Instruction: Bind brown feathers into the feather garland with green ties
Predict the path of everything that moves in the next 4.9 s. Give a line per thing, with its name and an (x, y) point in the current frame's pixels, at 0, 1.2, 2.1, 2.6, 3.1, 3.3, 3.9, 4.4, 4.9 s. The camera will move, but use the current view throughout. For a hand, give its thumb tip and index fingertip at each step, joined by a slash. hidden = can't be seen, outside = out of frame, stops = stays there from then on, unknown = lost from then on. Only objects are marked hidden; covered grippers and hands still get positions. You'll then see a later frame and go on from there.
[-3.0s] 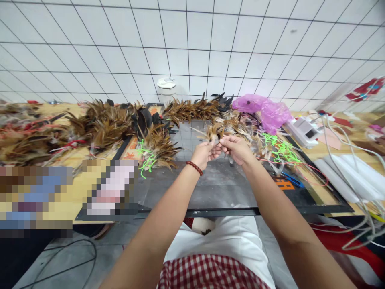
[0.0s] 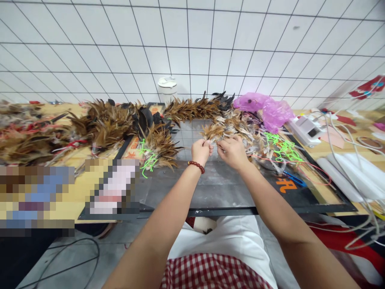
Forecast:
small bunch of brown feathers: (212, 133) (219, 134) (217, 143) (223, 155) (212, 157) (212, 158) (210, 157) (211, 158) (211, 160)
left hand: (210, 141)/(211, 145) (218, 143)/(219, 147) (220, 137)/(217, 139) (220, 138)/(221, 142) (219, 143)/(219, 149) (220, 144)/(220, 152) (215, 139)/(216, 143) (222, 140)/(218, 147) (225, 144)/(220, 151)
right hand: (220, 147)/(217, 147) (218, 140)/(222, 145) (220, 141)/(218, 146) (215, 144)/(217, 153) (222, 137)/(221, 137) (221, 139)/(221, 140) (224, 141)/(225, 143) (220, 140)/(219, 135) (220, 140)/(221, 144)

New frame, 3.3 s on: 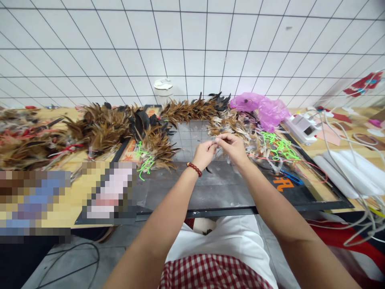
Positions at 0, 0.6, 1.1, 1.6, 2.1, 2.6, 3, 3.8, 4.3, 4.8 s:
left hand: (217, 145)/(216, 152) (211, 140)/(212, 143) (217, 141)/(214, 147) (221, 145)/(217, 152) (216, 140)/(215, 147) stops
right hand: (216, 140)/(217, 141) (220, 142)/(221, 144) (215, 141)/(215, 136) (216, 140)/(217, 144) (218, 141)/(210, 135) (217, 143)/(210, 138) (218, 141)/(213, 138) (226, 136)/(224, 133) (271, 133)/(265, 131) (285, 118)/(285, 114)

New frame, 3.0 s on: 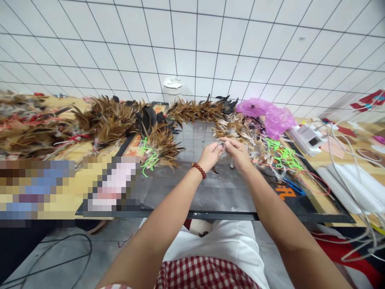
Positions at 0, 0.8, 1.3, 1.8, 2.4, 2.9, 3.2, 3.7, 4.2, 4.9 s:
small bunch of brown feathers: (217, 159) (220, 160) (219, 161) (218, 161) (218, 161) (215, 161) (217, 164) (219, 172) (219, 168) (221, 165)
green tie: hidden hidden hidden (296, 121) (237, 151) (224, 149) (227, 152) (233, 158) (231, 152) (228, 152)
green tie: hidden hidden hidden (294, 124) (236, 158) (245, 171) (240, 181) stops
green tie: hidden hidden hidden (295, 123) (238, 154) (240, 166) stops
left hand: (225, 145)/(224, 151) (225, 145)/(223, 151) (224, 143)/(222, 150) (223, 143)/(222, 150) (226, 145)/(224, 151) (221, 141)/(219, 148) (229, 146)/(225, 153) (239, 162)/(232, 166) (236, 153)/(231, 159) (228, 156)/(227, 161)
right hand: (225, 143)/(220, 140) (233, 139)/(231, 136) (277, 140)/(272, 137) (294, 126)/(294, 123) (242, 148)/(238, 148) (243, 159)/(240, 155) (228, 152)/(228, 153) (233, 152)/(232, 154) (230, 154)/(230, 157) (230, 155)/(228, 158)

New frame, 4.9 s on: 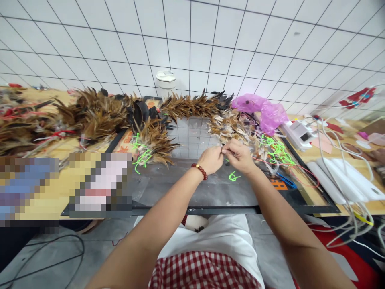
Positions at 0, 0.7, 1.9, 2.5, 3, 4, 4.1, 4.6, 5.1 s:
small bunch of brown feathers: (215, 161) (211, 157) (215, 159) (218, 163) (218, 163) (216, 157) (216, 157) (214, 147) (216, 148)
green tie: (222, 148) (217, 140) (221, 143) stops
left hand: (223, 152)/(221, 157) (220, 138)/(219, 146) (227, 146)/(225, 153) (226, 155)/(226, 162) (227, 154)/(226, 162) (226, 146)/(226, 150) (225, 145)/(225, 147) (222, 144)/(223, 144) (222, 142)/(223, 142)
right hand: (224, 151)/(222, 154) (225, 146)/(226, 146) (228, 145)/(229, 146) (225, 149)/(225, 151) (226, 147)/(228, 149) (228, 148)/(230, 147) (225, 151)/(228, 147) (227, 148)/(228, 149) (229, 143)/(226, 143)

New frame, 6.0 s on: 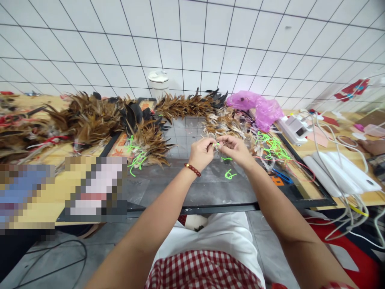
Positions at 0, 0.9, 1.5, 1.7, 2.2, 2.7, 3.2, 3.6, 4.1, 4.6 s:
small bunch of brown feathers: (211, 149) (204, 145) (205, 144) (208, 146) (210, 148) (210, 149) (210, 148) (209, 147) (204, 143) (203, 142)
green tie: (217, 145) (217, 146) (216, 150) (218, 151) (222, 152) (219, 149) (219, 146) (216, 142) (207, 143) (211, 146)
left hand: (214, 144)/(217, 147) (214, 149)/(218, 150) (212, 150)/(217, 150) (214, 150)/(218, 151) (218, 152)/(221, 154) (215, 148)/(217, 149) (216, 146)/(218, 147) (214, 139)/(212, 142) (209, 136)/(206, 139) (209, 139)/(208, 141)
right hand: (218, 147)/(217, 141) (219, 148)/(217, 144) (217, 152)/(218, 152) (218, 156)/(221, 153) (225, 146)/(227, 148) (223, 149)/(222, 149) (223, 143)/(225, 147) (223, 144)/(223, 146) (219, 146)/(219, 148) (215, 148)/(215, 144)

